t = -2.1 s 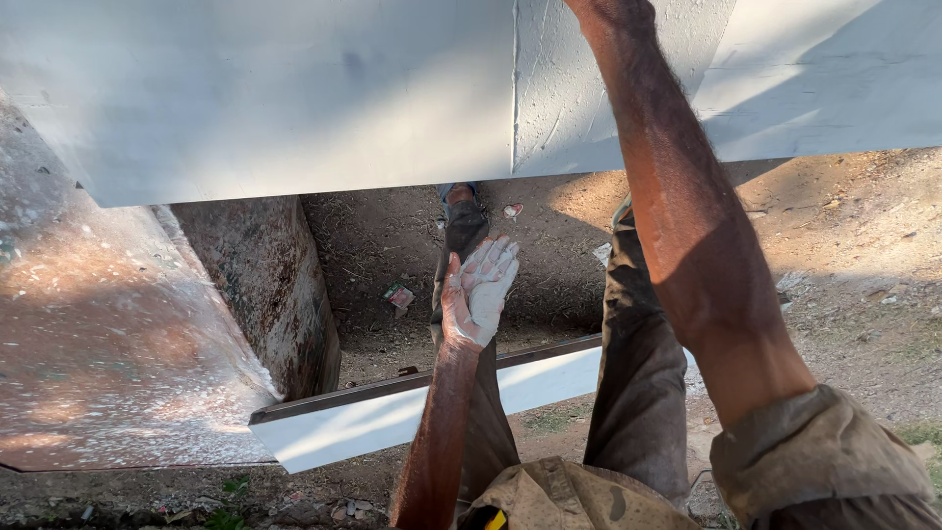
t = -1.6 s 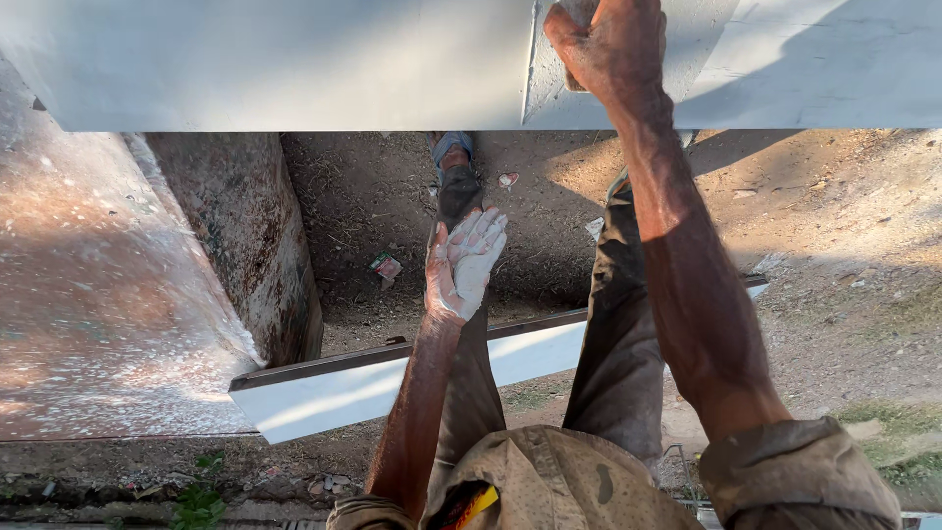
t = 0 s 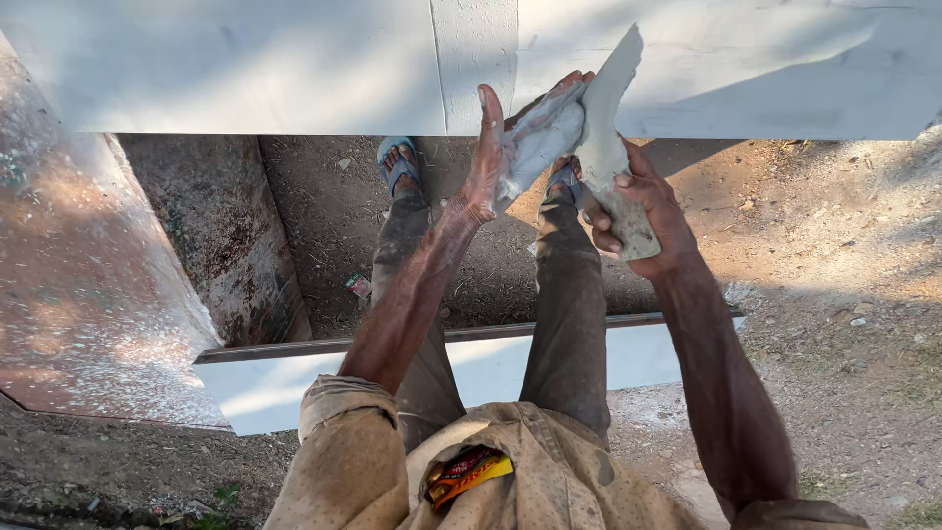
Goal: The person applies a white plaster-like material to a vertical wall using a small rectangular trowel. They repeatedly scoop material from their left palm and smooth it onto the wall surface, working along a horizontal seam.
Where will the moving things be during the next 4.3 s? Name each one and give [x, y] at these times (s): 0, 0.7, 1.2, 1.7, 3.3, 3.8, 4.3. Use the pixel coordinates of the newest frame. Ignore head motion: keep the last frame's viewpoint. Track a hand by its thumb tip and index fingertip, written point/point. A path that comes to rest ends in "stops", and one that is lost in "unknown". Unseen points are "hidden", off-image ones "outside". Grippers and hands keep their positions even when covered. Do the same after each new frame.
flat putty scraper (trowel): [608, 159] [579, 32] [571, 30] [563, 27] [537, 177] hidden hidden
left hand: [483, 95]/[566, 80] [450, 183]/[490, 175] [474, 190]/[508, 185] [476, 195]/[509, 191] [445, 108]/[503, 82] [429, 177]/[475, 165] [396, 183]/[439, 160]
right hand: [615, 193]/[605, 141] [580, 40]/[573, 18] unknown

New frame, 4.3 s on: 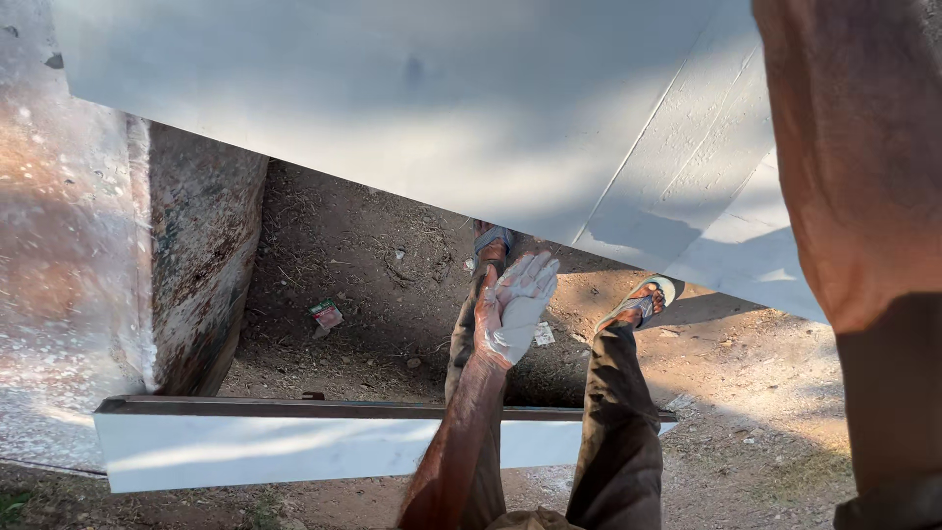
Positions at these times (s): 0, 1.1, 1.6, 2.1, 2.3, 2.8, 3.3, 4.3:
flat putty scraper (trowel): hidden hidden hidden [639, 178] [582, 230] [715, 354] [699, 348] [796, 233]
left hand: [485, 269]/[530, 253] [505, 271]/[552, 268] [494, 294]/[536, 294] [486, 302]/[526, 304] [486, 301]/[521, 304] [594, 270]/[640, 281] [643, 256]/[709, 237] [583, 297]/[600, 288]

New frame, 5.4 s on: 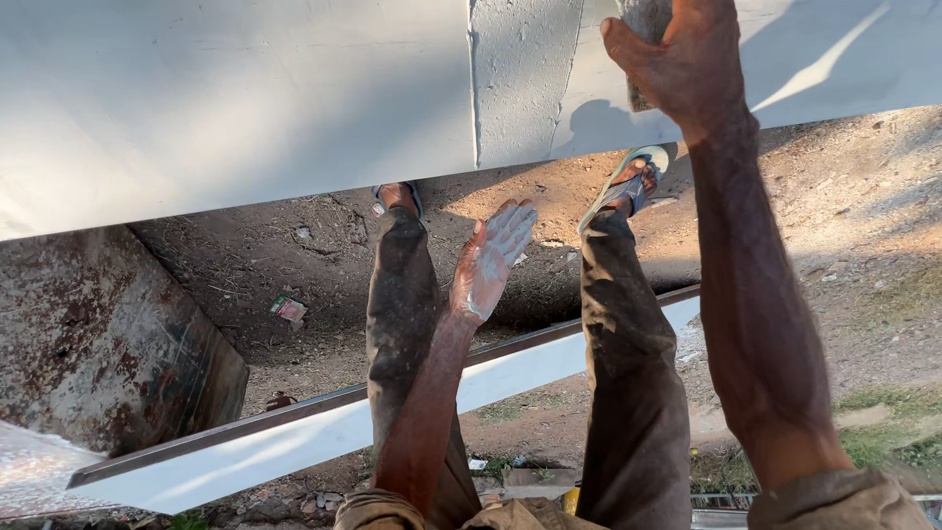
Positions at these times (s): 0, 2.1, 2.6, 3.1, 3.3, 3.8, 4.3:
flat putty scraper (trowel): [643, 21] hidden hidden hidden [511, 168] [763, 288] [726, 245]
left hand: [477, 222]/[513, 202] [436, 180]/[489, 160] [436, 183]/[490, 165] [394, 246]/[452, 220] [372, 284]/[421, 254] [543, 181]/[629, 179] [522, 160]/[653, 76]

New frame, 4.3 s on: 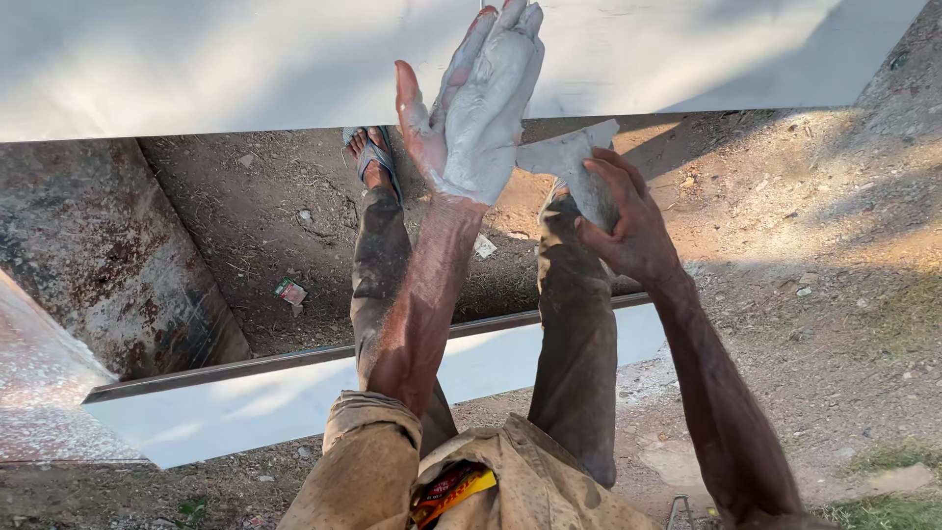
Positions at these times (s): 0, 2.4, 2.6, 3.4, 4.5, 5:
flat putty scraper (trowel): [577, 165] hidden [579, 49] [552, 162] hidden hidden
left hand: [398, 77]/[486, 28] [480, 175]/[519, 171] [473, 181]/[514, 173] [448, 177]/[484, 161] [515, 164]/[539, 151] [508, 161]/[531, 148]

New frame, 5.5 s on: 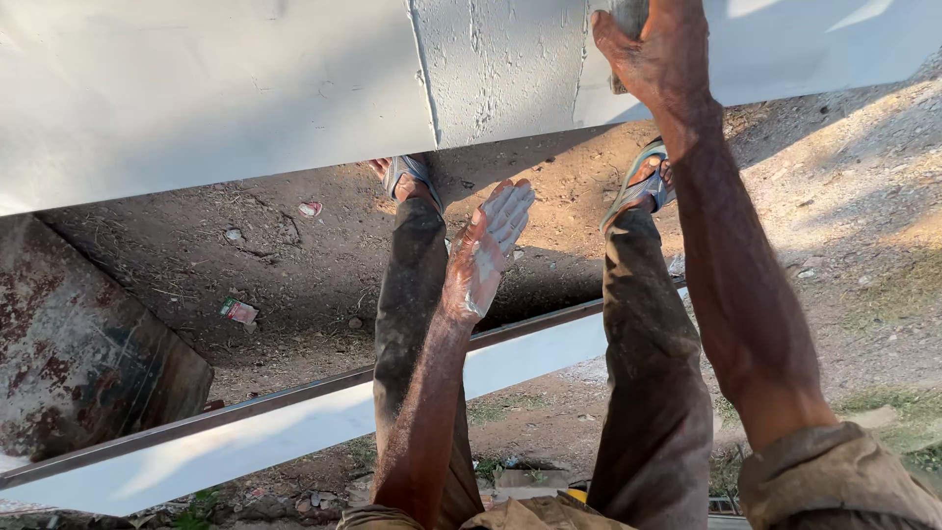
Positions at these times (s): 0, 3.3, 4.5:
flat putty scraper (trowel): [629, 18] [493, 34] [677, 242]
left hand: [476, 216]/[509, 182] [352, 233]/[407, 193] [514, 166]/[620, 98]
right hand: [596, 18]/outside [473, 80]/outside [688, 305]/[697, 237]

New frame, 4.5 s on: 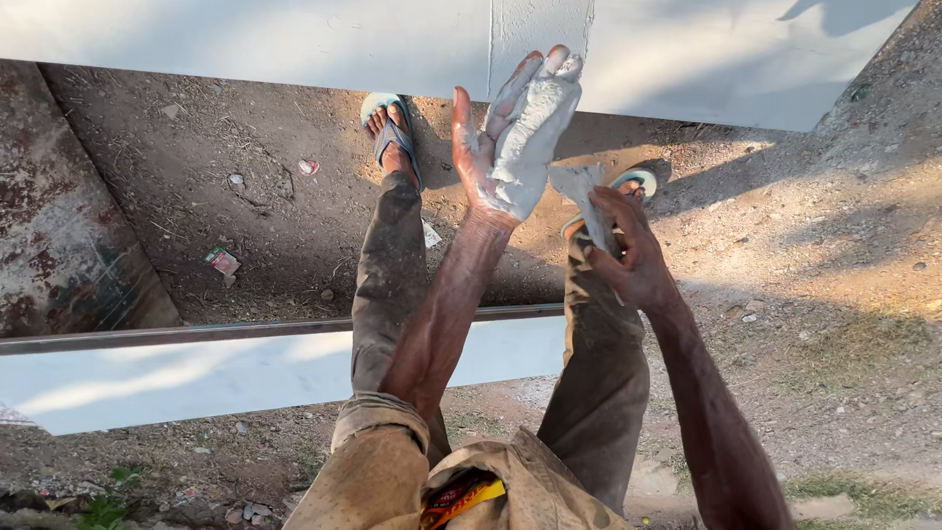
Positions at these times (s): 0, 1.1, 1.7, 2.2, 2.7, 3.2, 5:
flat putty scraper (trowel): [586, 197] hidden hidden [619, 74] [553, 149] [529, 211] [532, 38]
left hand: [452, 94]/[536, 59] [489, 159]/[525, 156] [493, 153]/[528, 155] [487, 164]/[519, 160] [451, 174]/[476, 162] [489, 151]/[528, 141] [398, 140]/[446, 125]

